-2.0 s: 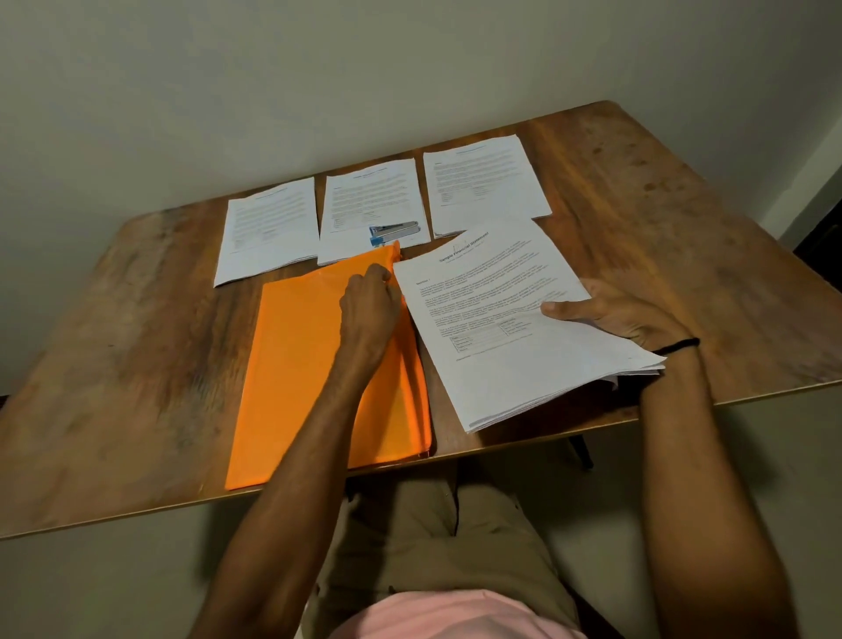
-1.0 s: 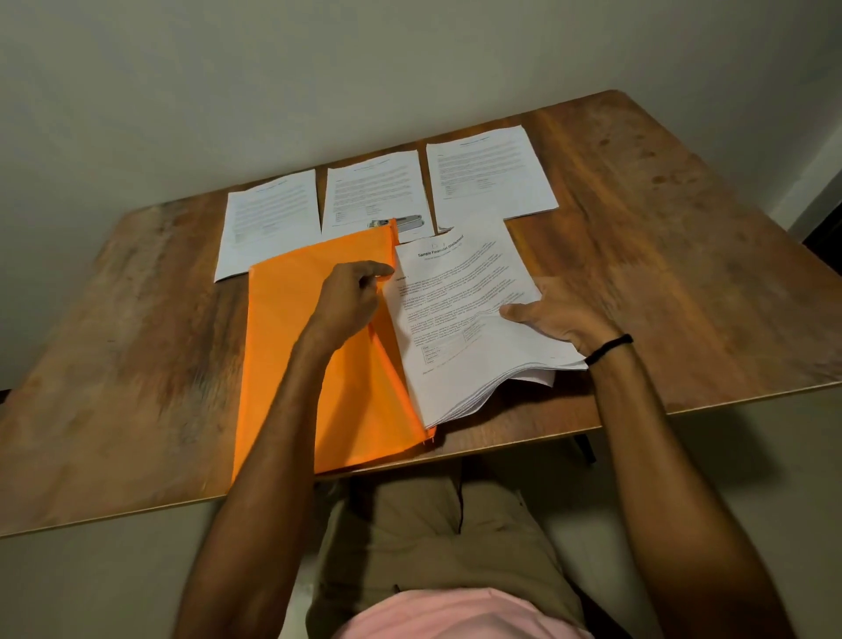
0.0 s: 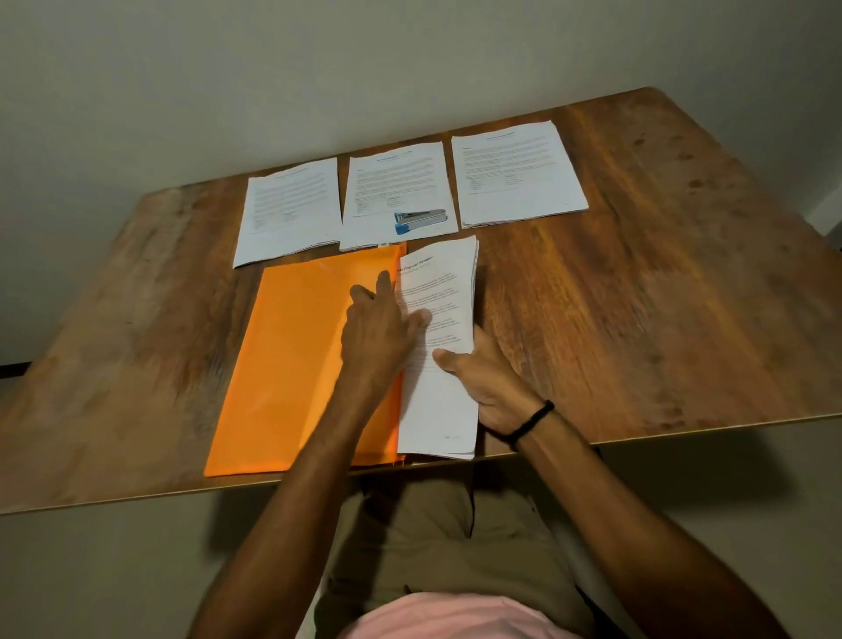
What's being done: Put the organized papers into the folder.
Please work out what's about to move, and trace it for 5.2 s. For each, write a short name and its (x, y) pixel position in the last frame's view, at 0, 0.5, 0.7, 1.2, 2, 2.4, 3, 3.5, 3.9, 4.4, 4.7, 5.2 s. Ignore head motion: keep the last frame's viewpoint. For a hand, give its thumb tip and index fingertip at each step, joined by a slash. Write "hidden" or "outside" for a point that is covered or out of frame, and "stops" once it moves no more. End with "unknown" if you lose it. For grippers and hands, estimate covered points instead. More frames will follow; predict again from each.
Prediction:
orange zip folder: (313, 362) (279, 357) (269, 359) (260, 359) (250, 351) (258, 340) (257, 346) (273, 354) (301, 356) (302, 367) (298, 369) (317, 371)
stack of printed papers: (428, 345) (420, 345) (409, 347) (395, 356) (382, 349) (372, 346) (368, 343) (354, 345) (352, 330) hidden hidden hidden
left hand: (420, 310)/(387, 273) (371, 331)/(367, 298) (359, 333)/(359, 285) (327, 345)/(340, 306) (274, 336)/(298, 299) (257, 333)/(305, 297) (272, 368)/(312, 297) (310, 358)/(333, 292) (337, 358)/(357, 289) (358, 393)/(375, 326) (374, 403)/(381, 331) (376, 396)/(388, 329)
right hand: (433, 352)/(431, 318) (438, 359)/(431, 329) (429, 363)/(422, 333) (419, 367)/(411, 336) (414, 365)/(408, 332) (403, 357)/(397, 325) (391, 355)/(388, 323) (358, 354)/(363, 325) (321, 351)/(323, 343) (414, 290)/(415, 298) (405, 274)/(412, 279) (418, 254)/(419, 268)

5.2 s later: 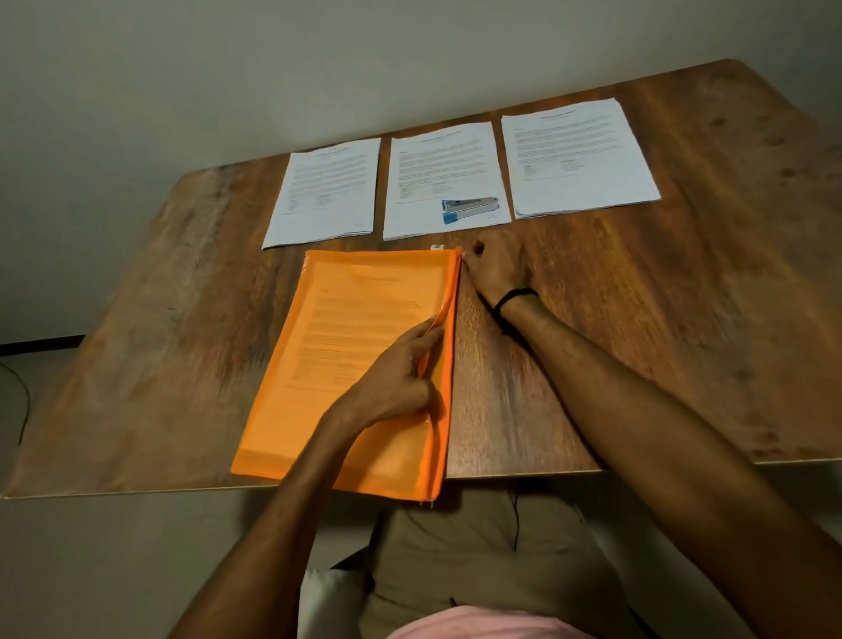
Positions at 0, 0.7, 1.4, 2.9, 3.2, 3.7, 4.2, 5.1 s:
orange zip folder: (360, 366) (362, 360) (362, 360) (362, 360) (362, 360) (362, 360) (362, 360) (281, 368)
stack of printed papers: (576, 155) (576, 155) (581, 152) (484, 287) (483, 254) (493, 236) (550, 214) (485, 286)
left hand: (430, 401)/(439, 327) (518, 269)/(517, 248) (555, 194)/(526, 172) (424, 302)/(422, 272) (414, 287)/(406, 250) (419, 323)/(421, 282) (406, 317)/(388, 286) (375, 345)/(351, 357)
right hand: (469, 246)/(469, 261) (599, 193)/(653, 190) (604, 198)/(612, 182) (544, 302)/(532, 307) (527, 274)/(516, 256) (530, 262)/(531, 241) (573, 255)/(577, 227) (524, 293)/(515, 272)

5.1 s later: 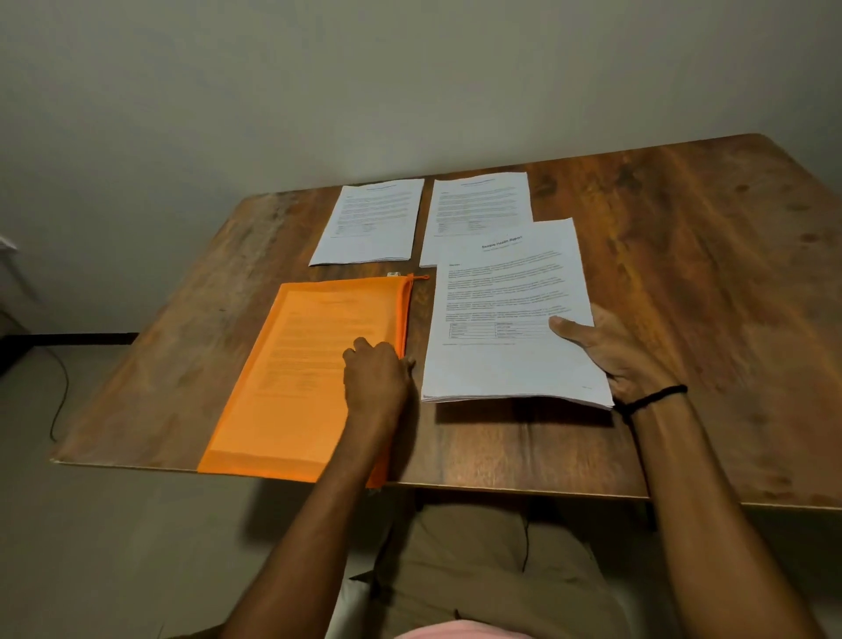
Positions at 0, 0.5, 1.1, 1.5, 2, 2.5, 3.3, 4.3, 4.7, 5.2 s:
orange zip folder: (316, 372) (312, 375) (309, 371) (315, 364) (318, 357) (325, 365) (334, 363) stops
stack of printed papers: (510, 316) (498, 326) (498, 348) (455, 340) (442, 348) (394, 356) (387, 356) (385, 357) (388, 351) hidden
left hand: (404, 358)/(381, 368) (378, 345)/(369, 366) (343, 328)/(353, 342) (350, 318)/(354, 321) (358, 309)/(358, 313) (380, 315)/(379, 306) (382, 312)/(377, 299) (388, 315)/(385, 303) (389, 308)/(387, 299) (417, 290)/(415, 297)
right hand: (548, 323)/(540, 304) (533, 333)/(525, 314) (542, 347)/(525, 331) (487, 356)/(479, 336) (472, 349)/(470, 326) (398, 344)/(408, 335) (378, 352)/(373, 356) (381, 362)/(383, 360) (417, 338)/(413, 347) (493, 249)/(496, 231)

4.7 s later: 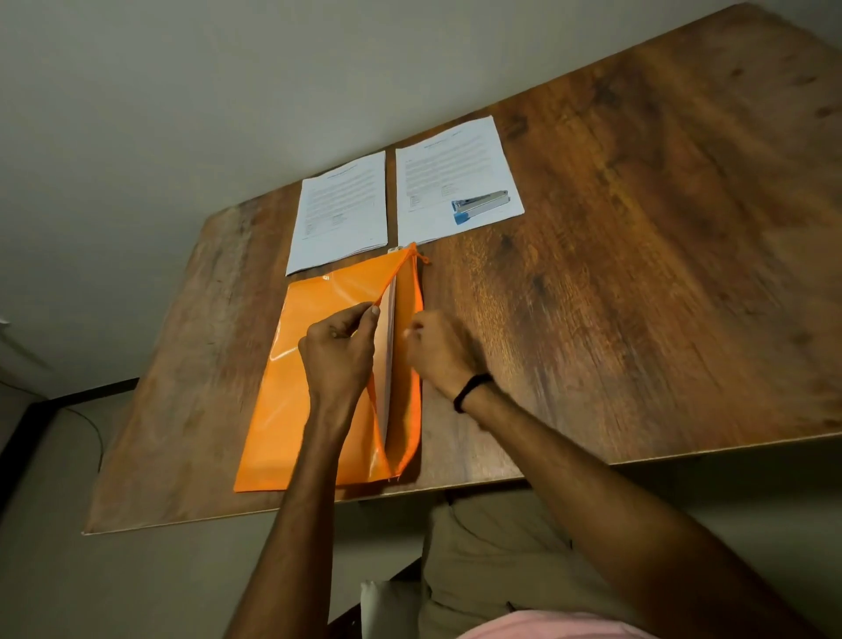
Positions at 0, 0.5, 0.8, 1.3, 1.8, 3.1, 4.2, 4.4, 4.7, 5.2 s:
stack of printed papers: (455, 179) (455, 179) (455, 179) (455, 179) (450, 159) (485, 250) (476, 315) (451, 321) (450, 315) (430, 341)
blue and silver stapler: (480, 206) (468, 202) (547, 164) (586, 167) stops
left hand: (370, 306)/(367, 296) (397, 278)/(398, 285) (415, 230)/(404, 234) (436, 231)/(415, 235) (429, 202)/(416, 216) (389, 288)/(384, 289) (358, 306)/(358, 304) (355, 320)/(358, 295) (344, 315)/(348, 289) (362, 309)/(370, 303)
right hand: (410, 328)/(408, 339) (472, 210)/(471, 188) (547, 167)/(557, 159) (502, 176)/(523, 180) (466, 192)/(467, 180) (527, 246)/(526, 222) (511, 304)/(495, 279) (488, 307)/(481, 283) (491, 307)/(483, 288) (438, 326)/(442, 305)

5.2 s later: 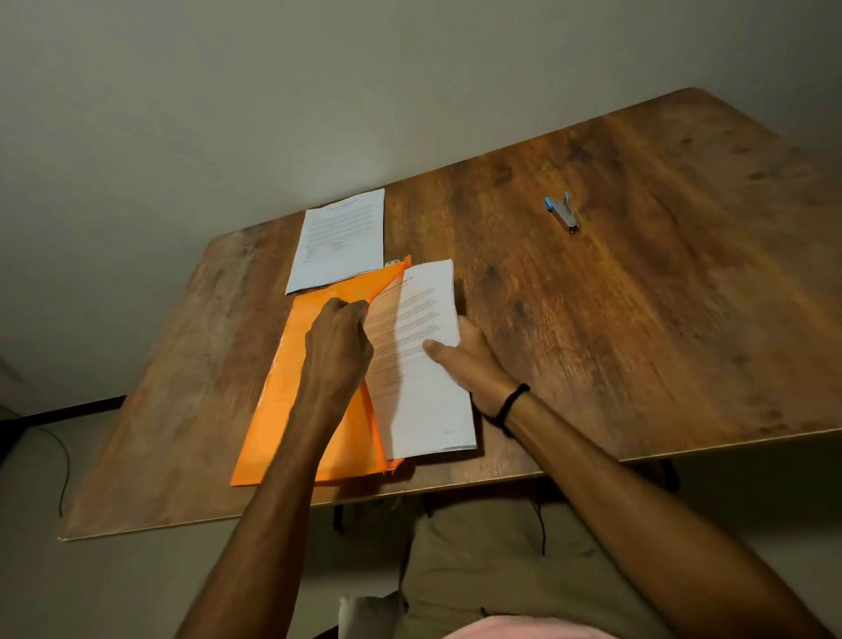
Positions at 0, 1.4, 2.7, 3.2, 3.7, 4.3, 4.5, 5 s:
orange zip folder: (318, 379) (339, 372) (331, 385) stops
stack of printed papers: (418, 356) (389, 325) hidden hidden hidden hidden hidden hidden
stack of printed papers: (339, 238) (339, 238) (335, 233) (331, 231) (367, 263) (408, 340) (405, 345) (412, 314)
left hand: (359, 322)/(365, 318) (371, 310)/(375, 292) (330, 272)/(308, 279) (305, 260)/(293, 268) (335, 253)/(333, 289) (369, 369)/(348, 338) (362, 373)/(343, 341) (365, 346)/(350, 324)
right hand: (426, 343)/(431, 324) (385, 348)/(386, 353) (362, 257)/(366, 252) (348, 243)/(351, 235) (382, 262)/(379, 253) (449, 326)/(446, 305) (437, 328)/(441, 304) (449, 315)/(445, 290)

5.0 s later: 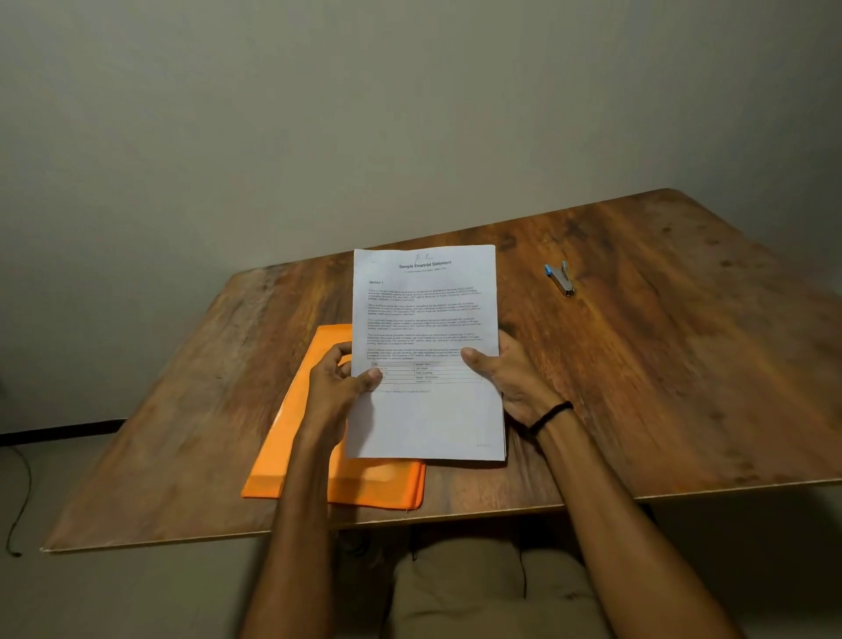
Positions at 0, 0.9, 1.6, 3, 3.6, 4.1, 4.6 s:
orange zip folder: (322, 422) (322, 422) (352, 406) (351, 397) (346, 396) (353, 401) (372, 401)
stack of printed papers: (426, 350) (507, 321) (503, 344) (460, 367) (453, 368) (420, 391) (412, 358)
left hand: (382, 375)/(369, 354) (420, 392)/(402, 370) (418, 365)/(412, 370) (363, 402)/(390, 341) (360, 398)/(390, 337) (389, 402)/(407, 342) (393, 392)/(409, 336)
right hand: (460, 354)/(458, 332) (530, 346)/(526, 324) (531, 365)/(519, 344) (496, 376)/(489, 354) (487, 371)/(483, 350) (412, 378)/(423, 355) (385, 381)/(414, 357)

